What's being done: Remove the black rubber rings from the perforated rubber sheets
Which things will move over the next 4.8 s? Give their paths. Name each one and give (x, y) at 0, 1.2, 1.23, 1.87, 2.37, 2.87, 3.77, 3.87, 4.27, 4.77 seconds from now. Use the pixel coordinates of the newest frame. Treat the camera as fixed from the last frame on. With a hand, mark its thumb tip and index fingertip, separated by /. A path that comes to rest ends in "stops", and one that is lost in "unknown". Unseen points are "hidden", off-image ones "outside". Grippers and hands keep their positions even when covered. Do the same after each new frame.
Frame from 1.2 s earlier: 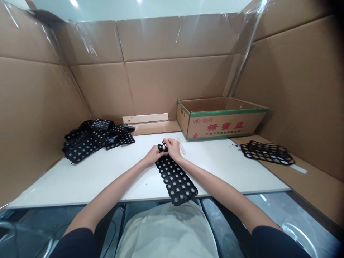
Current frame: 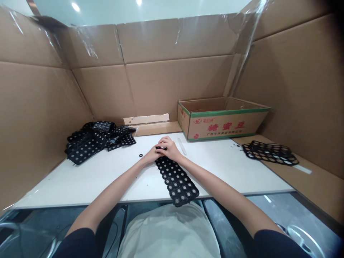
small black rubber ring: (141, 155) (141, 155) (141, 155) (112, 162) hidden hidden hidden hidden hidden hidden
left hand: (166, 153)/(167, 147) (158, 150)/(155, 155) (156, 149)/(151, 155) unknown
right hand: (156, 149)/(155, 147) (123, 150)/(120, 148) (111, 156)/(106, 151) (112, 164)/(107, 169) (152, 138)/(152, 141) unknown

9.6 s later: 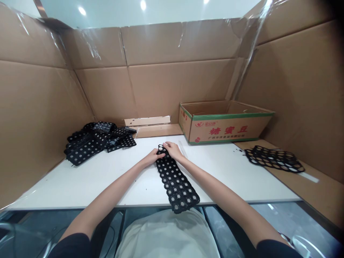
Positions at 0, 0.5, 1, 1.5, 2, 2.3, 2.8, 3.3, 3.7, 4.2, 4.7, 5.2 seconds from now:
left hand: (167, 155)/(166, 155) (164, 154)/(164, 152) (165, 156)/(164, 154) (167, 156)/(167, 155) (167, 157)/(168, 156) (167, 157)/(166, 155) (165, 152)/(165, 152) (166, 153)/(163, 154) (167, 154)/(165, 155) (168, 155)/(167, 156) (167, 157)/(164, 153) (165, 151)/(163, 149)
right hand: (163, 143)/(162, 145) (161, 149)/(160, 141) (160, 150)/(159, 150) (165, 144)/(164, 150) (170, 140)/(168, 145) (168, 143)/(167, 146) (162, 149)/(161, 149) (162, 146)/(163, 151) (166, 141)/(168, 149) (171, 137)/(170, 145) (172, 139)/(170, 143) (170, 146)/(166, 145)

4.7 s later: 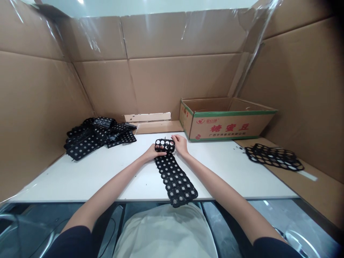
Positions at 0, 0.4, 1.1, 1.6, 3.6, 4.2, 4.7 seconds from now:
right hand: (172, 135)/(171, 140) (171, 142)/(167, 141) (164, 142)/(165, 140) (167, 138)/(168, 143) (171, 134)/(171, 141) unknown

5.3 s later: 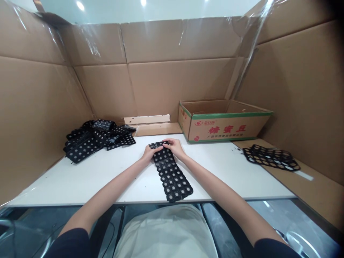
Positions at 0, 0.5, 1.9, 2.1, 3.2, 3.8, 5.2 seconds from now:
left hand: (163, 147)/(161, 145) (166, 150)/(162, 150) (166, 150)/(163, 148) (164, 148)/(161, 145) (165, 154)/(164, 155) (165, 151)/(163, 150) (166, 154)/(165, 157)
right hand: (163, 145)/(163, 142) (164, 142)/(165, 145) (169, 138)/(167, 143) (164, 142)/(165, 139) (166, 141)/(167, 148) (172, 139)/(172, 141) (163, 142)/(167, 150)

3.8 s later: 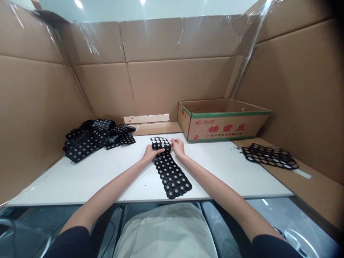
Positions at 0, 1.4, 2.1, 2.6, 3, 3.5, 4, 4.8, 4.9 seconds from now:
left hand: (165, 150)/(162, 149) (165, 153)/(165, 156) (166, 155)/(165, 156) (164, 151)/(163, 153) (165, 152)/(166, 154) (167, 153)/(166, 156) (165, 152)/(165, 152) (165, 154)/(167, 148) (165, 154)/(168, 147)
right hand: (172, 138)/(171, 140) (163, 141)/(166, 149) (163, 141)/(162, 145) (158, 148)/(157, 145) (159, 146)/(160, 149) (166, 138)/(165, 142) (164, 141)/(163, 147) (156, 149)/(155, 148) (157, 148)/(156, 148)

